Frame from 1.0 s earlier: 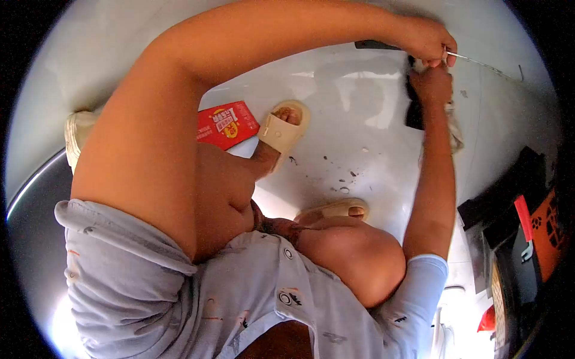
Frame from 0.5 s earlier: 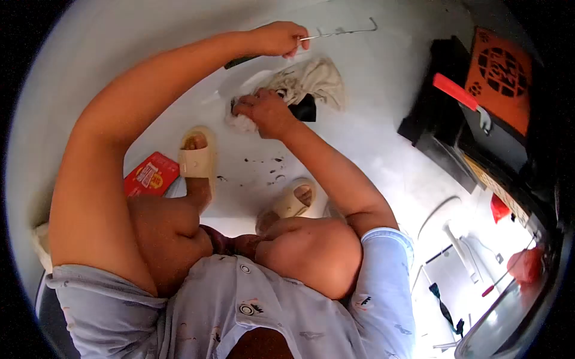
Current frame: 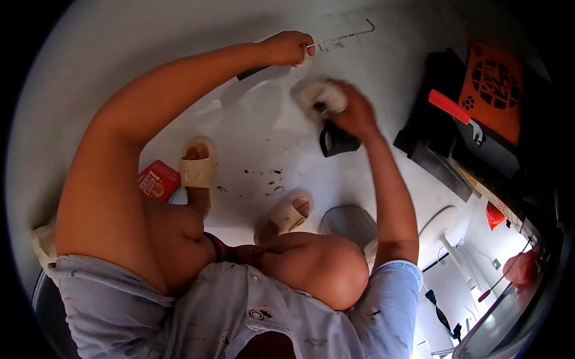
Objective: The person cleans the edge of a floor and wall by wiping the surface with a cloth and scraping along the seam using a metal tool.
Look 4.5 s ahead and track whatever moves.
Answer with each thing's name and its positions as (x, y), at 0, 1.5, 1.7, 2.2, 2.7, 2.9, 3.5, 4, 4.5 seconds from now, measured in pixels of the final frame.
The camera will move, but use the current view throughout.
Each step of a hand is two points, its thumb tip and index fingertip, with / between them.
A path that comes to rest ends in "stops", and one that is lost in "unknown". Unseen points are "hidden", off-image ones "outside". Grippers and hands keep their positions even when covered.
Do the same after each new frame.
beige and black cloth: (327, 112) (313, 109) (314, 109) (313, 110) (325, 108) (327, 105) (337, 94) stops
hooked metal tool with dark handle: (308, 47) (334, 49) (327, 51) (333, 50) (417, 41) (430, 41) (439, 39) (438, 33) (408, 36)
left hand: (303, 52)/(309, 56) (333, 51)/(340, 58) (327, 54)/(333, 60) (336, 52)/(342, 57) (339, 107)/(362, 82) (324, 100)/(352, 90) (328, 84)/(352, 70) stops
right hand: (329, 110)/(330, 83) (322, 90)/(335, 67) (323, 94)/(337, 72) (322, 80)/(328, 74) (409, 54)/(407, 50) (427, 42)/(421, 39) (424, 42)/(432, 46) (427, 31)/(433, 35) (401, 43)/(407, 44)

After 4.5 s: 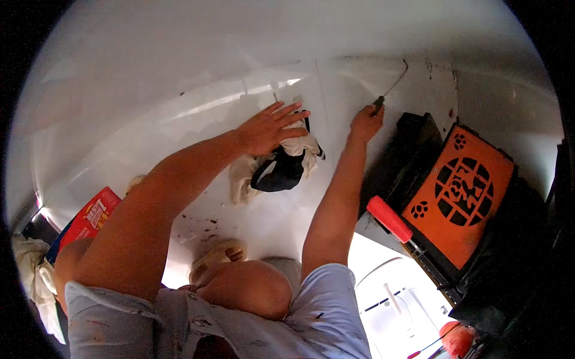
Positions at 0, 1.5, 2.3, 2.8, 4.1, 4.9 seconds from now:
beige and black cloth: (277, 163) (395, 48) (308, 85) (179, 210) (174, 221) (174, 221)
hooked metal tool with dark handle: (384, 96) (323, 194) (317, 209) (318, 265) (359, 298) (341, 291)
gray trash bin with white liner: (289, 271) (289, 271) (289, 271) (289, 271) (307, 242) (385, 122)
left hand: (277, 141)/(306, 131) (410, 79)/(429, 80) (287, 89)/(296, 78) (189, 191)/(201, 175) (280, 245)/(277, 219) (340, 89)/(333, 86)
right hand: (373, 104)/(381, 103) (316, 217)/(316, 206) (312, 230)/(306, 229) (321, 291)/(327, 285) (347, 316)/(348, 313) (326, 314)/(329, 309)

